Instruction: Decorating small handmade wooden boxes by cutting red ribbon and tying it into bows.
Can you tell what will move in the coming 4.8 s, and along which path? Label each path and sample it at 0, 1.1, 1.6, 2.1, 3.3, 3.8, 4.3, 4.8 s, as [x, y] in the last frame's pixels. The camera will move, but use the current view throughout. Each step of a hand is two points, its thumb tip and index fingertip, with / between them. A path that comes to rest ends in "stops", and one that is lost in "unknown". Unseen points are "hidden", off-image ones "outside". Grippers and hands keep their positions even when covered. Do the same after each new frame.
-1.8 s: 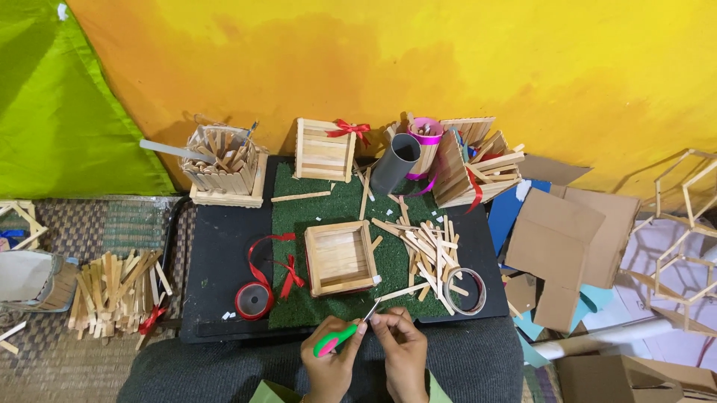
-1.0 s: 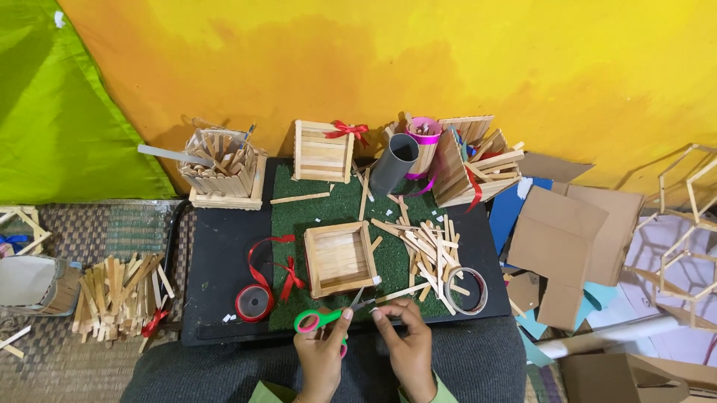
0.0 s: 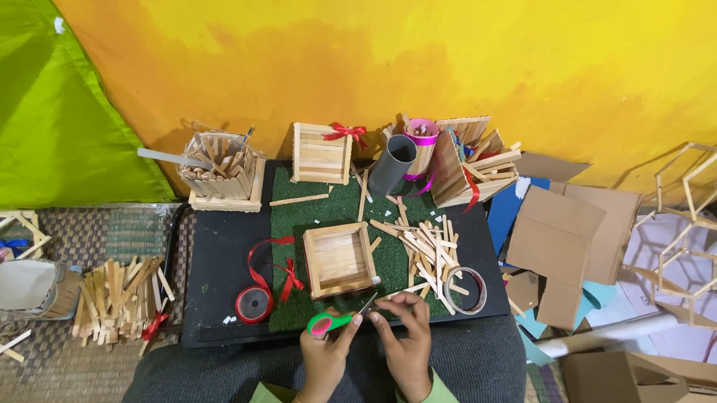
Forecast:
green and pink scissors: [339, 320] [340, 322] [334, 313] [341, 319] [337, 317] [348, 329] [357, 335] [357, 334]
left hand: [358, 317]/[359, 318] [359, 317]/[349, 323] [346, 308]/[346, 306] [356, 316]/[349, 318] [347, 323]/[342, 329] [352, 325]/[345, 331] [362, 329]/[360, 333] [361, 328]/[357, 335]
right hand: [373, 314]/[378, 301] [373, 311]/[377, 308] [360, 332]/[355, 336] [371, 308]/[372, 307] [401, 322]/[405, 322] [380, 324]/[384, 324] [378, 317]/[376, 319] [378, 327]/[380, 322]

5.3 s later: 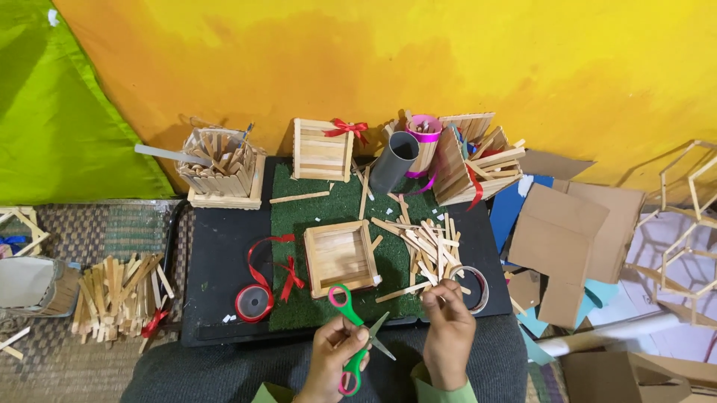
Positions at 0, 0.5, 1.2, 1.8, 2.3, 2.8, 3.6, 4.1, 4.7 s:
green and pink scissors: [360, 335] [355, 324] [345, 323] [353, 344] [302, 313] [305, 310] [348, 314] [352, 314] [344, 329]
left hand: [367, 332]/[361, 342] [370, 336]/[366, 342] [359, 331]/[355, 339] [367, 346]/[359, 350] [320, 321]/[318, 317] [320, 319]/[316, 318] [357, 315]/[352, 324] [356, 318]/[356, 311] [356, 319]/[354, 321]
right hand: [424, 295]/[429, 292] [377, 321]/[378, 316] [371, 328]/[373, 323] [376, 338]/[372, 330] [480, 235]/[485, 231] [499, 179]/[526, 179] [496, 178]/[496, 178] [476, 241]/[466, 237] [367, 330]/[371, 328]

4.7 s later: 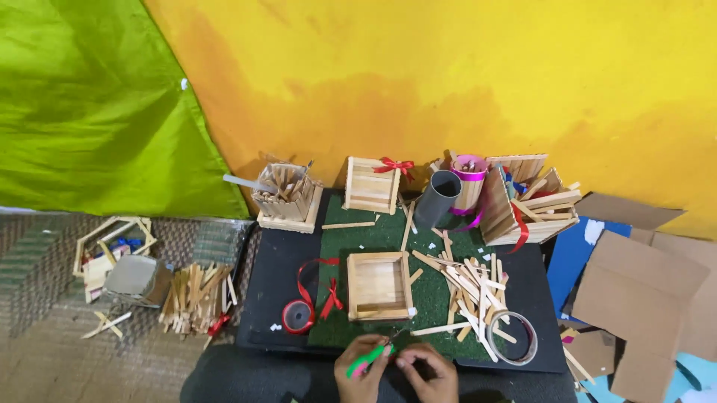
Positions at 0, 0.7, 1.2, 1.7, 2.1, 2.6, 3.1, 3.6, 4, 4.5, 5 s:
green and pink scissors: [375, 354] [425, 359] [435, 356] [431, 338] [429, 346] [445, 356] [454, 356] [454, 342] [445, 324] [442, 332] [442, 338]
red ribbon bow: [332, 298] [332, 298] [334, 296] [329, 297] [365, 330] [400, 355] [404, 362] [412, 341] [407, 328] [405, 331] [408, 338]
left hand: [388, 346]/[386, 348] [375, 343]/[380, 339] [324, 311]/[335, 285] [328, 299]/[333, 300] [359, 335]/[361, 331] [396, 356]/[401, 352] [407, 361]/[406, 373] [411, 343]/[415, 338] [402, 331]/[405, 322] [396, 326]/[401, 337] [399, 329]/[402, 351]
right hand: [399, 360]/[402, 359] [401, 372]/[409, 330] [428, 335]/[424, 320] [419, 378]/[427, 323] [423, 375]/[414, 343] [416, 361]/[432, 354] [421, 358]/[443, 355] [433, 337]/[439, 339] [410, 325]/[434, 325] [412, 330]/[431, 329] [409, 339]/[433, 339]

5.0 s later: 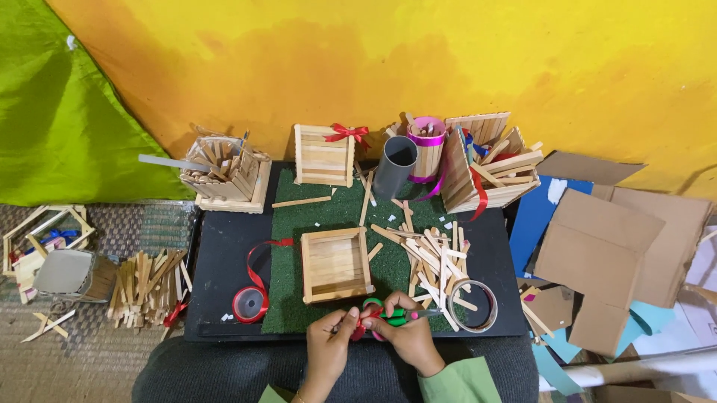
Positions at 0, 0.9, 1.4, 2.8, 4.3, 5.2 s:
green and pink scissors: [400, 316] [397, 320] [405, 311] [347, 334] [347, 355] [346, 355]
red ribbon bow: [365, 319] [367, 321] [353, 313] [292, 301] [309, 324] [309, 327]
left hand: [356, 311]/[360, 332] [367, 339]/[364, 338] [347, 319]/[348, 319] [301, 302]/[294, 314] [320, 326]/[312, 341] [321, 329]/[312, 341]
right hand: [367, 319]/[391, 317] [364, 329]/[386, 322] [374, 317]/[376, 300] [361, 341]/[342, 324] [344, 380]/[328, 356] [344, 381]/[328, 358]

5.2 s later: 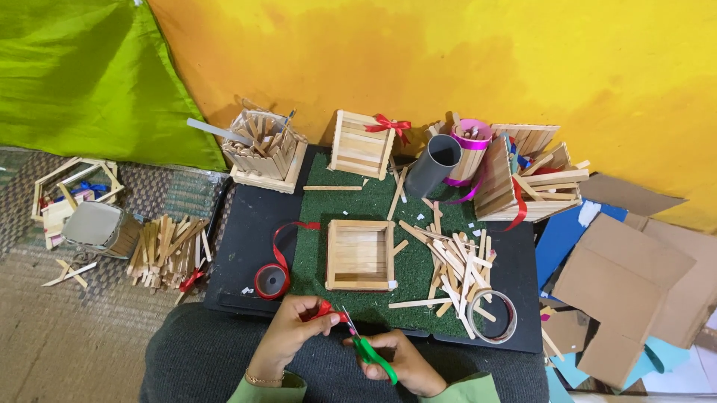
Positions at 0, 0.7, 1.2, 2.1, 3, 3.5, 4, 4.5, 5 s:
right hand: [361, 369]/[344, 345] [363, 371]/[344, 346] [364, 373]/[342, 349] [364, 374]/[367, 374] [371, 373]/[345, 354] [372, 374]/[345, 356] [359, 376]/[363, 373] stops

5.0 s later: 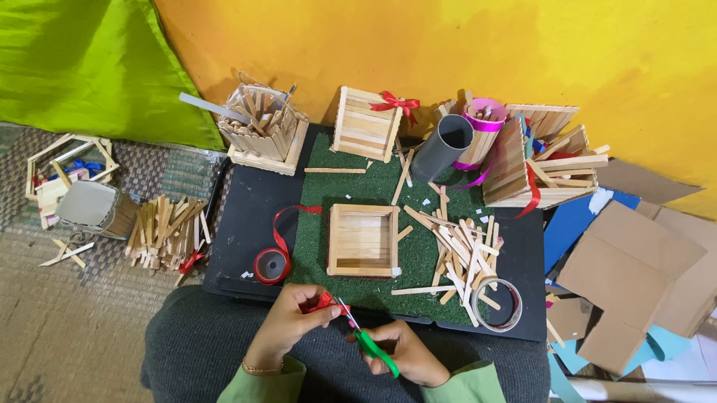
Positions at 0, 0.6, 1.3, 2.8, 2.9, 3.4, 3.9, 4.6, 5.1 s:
green and pink scissors: [364, 337] [365, 338] [364, 339] [386, 317] [388, 318] [410, 308] [399, 317] [377, 357] [375, 358]
red ribbon bow: [327, 301] [328, 303] [328, 303] [355, 329] [360, 330] [379, 313] [363, 293] [357, 291] [357, 296]
left hand: [343, 310]/[337, 316] [344, 312]/[339, 316] [343, 312]/[335, 319] [366, 345]/[351, 344] [367, 346]/[342, 335] [355, 287]/[345, 268] [364, 309]/[365, 302] [363, 302]/[355, 306] [364, 306]/[358, 309]
right hand: [362, 367]/[366, 361] [362, 368]/[368, 364] [356, 365]/[374, 370] [367, 343]/[370, 324] [366, 342]/[373, 325] [381, 322]/[393, 305] [376, 335]/[380, 307] [378, 390]/[352, 352] [378, 394]/[351, 357]

